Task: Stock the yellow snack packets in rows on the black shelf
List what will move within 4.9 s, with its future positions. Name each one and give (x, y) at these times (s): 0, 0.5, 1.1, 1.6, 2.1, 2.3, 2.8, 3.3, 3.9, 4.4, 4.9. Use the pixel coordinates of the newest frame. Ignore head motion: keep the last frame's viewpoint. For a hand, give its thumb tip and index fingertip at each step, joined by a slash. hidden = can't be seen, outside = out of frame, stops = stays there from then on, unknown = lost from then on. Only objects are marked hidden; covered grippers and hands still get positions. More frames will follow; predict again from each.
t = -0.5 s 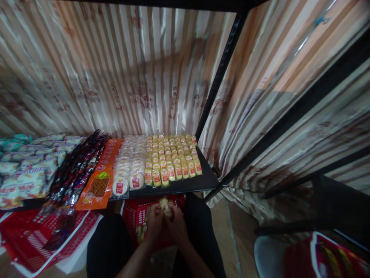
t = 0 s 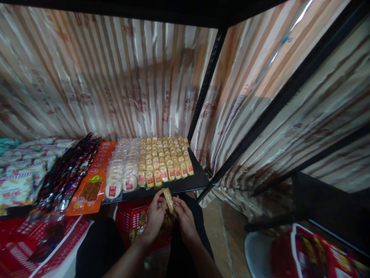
yellow snack packet: (168, 200) (185, 190) (194, 185) (197, 168) (196, 158) (195, 154) (189, 142) stops
left hand: (166, 200)/(164, 191) (179, 186)/(179, 180) (190, 186)/(190, 178) (198, 172)/(198, 169) (198, 156)/(197, 151) (196, 150)/(197, 148) (191, 138)/(190, 136) (190, 141)/(191, 139) (188, 143)/(188, 143) (188, 141)/(190, 140) (194, 152)/(197, 152)
right hand: (173, 203)/(172, 199) (192, 192)/(189, 191) (205, 174)/(201, 177) (204, 165)/(203, 162) (201, 159)/(200, 155) (200, 157)/(200, 153) (189, 156)/(189, 152) (194, 154)/(193, 151) (194, 148)/(190, 146) (194, 147)/(191, 146) (197, 153)/(190, 153)

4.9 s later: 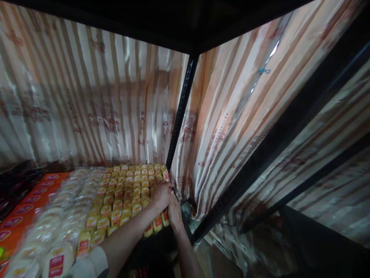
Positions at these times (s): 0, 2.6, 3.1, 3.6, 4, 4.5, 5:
yellow snack packet: hidden hidden hidden outside outside (146, 262) (167, 228)

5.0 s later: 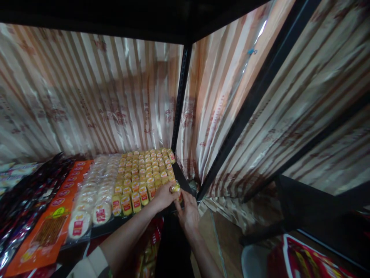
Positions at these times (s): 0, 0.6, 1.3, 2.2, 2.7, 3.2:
yellow snack packet: (176, 191) (175, 159) stops
left hand: (178, 193)/(178, 189) (174, 157)/(174, 153) (174, 157)/(174, 156) (173, 157)/(172, 154) (171, 157)/(171, 156) (171, 155)/(173, 156)
right hand: (177, 198)/(180, 190) (173, 186)/(176, 177) (176, 169)/(178, 164) (177, 162)/(175, 161) (175, 163)/(175, 161) (178, 164)/(175, 162)

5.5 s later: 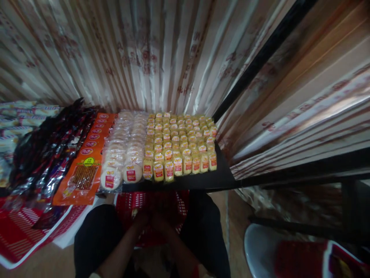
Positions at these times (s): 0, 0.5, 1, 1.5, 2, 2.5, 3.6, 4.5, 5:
yellow snack packet: hidden hidden (171, 208) (187, 212) (209, 196) (230, 177) (235, 141) (223, 136) (219, 136)

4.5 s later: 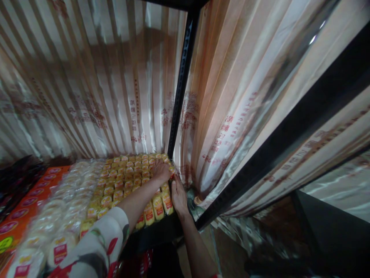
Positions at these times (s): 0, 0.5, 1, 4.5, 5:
left hand: (170, 171)/(168, 170) (169, 170)/(167, 166) (168, 169)/(169, 166) outside outside

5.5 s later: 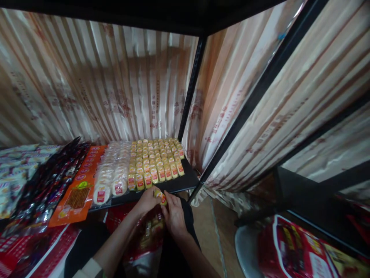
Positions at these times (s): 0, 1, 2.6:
yellow snack packet: (161, 197) (191, 164) (184, 155)
left hand: (159, 200)/(160, 195) (187, 166)/(189, 160) (185, 160)/(185, 157)
right hand: (165, 205)/(163, 193) (191, 169)/(192, 163) (185, 162)/(183, 156)

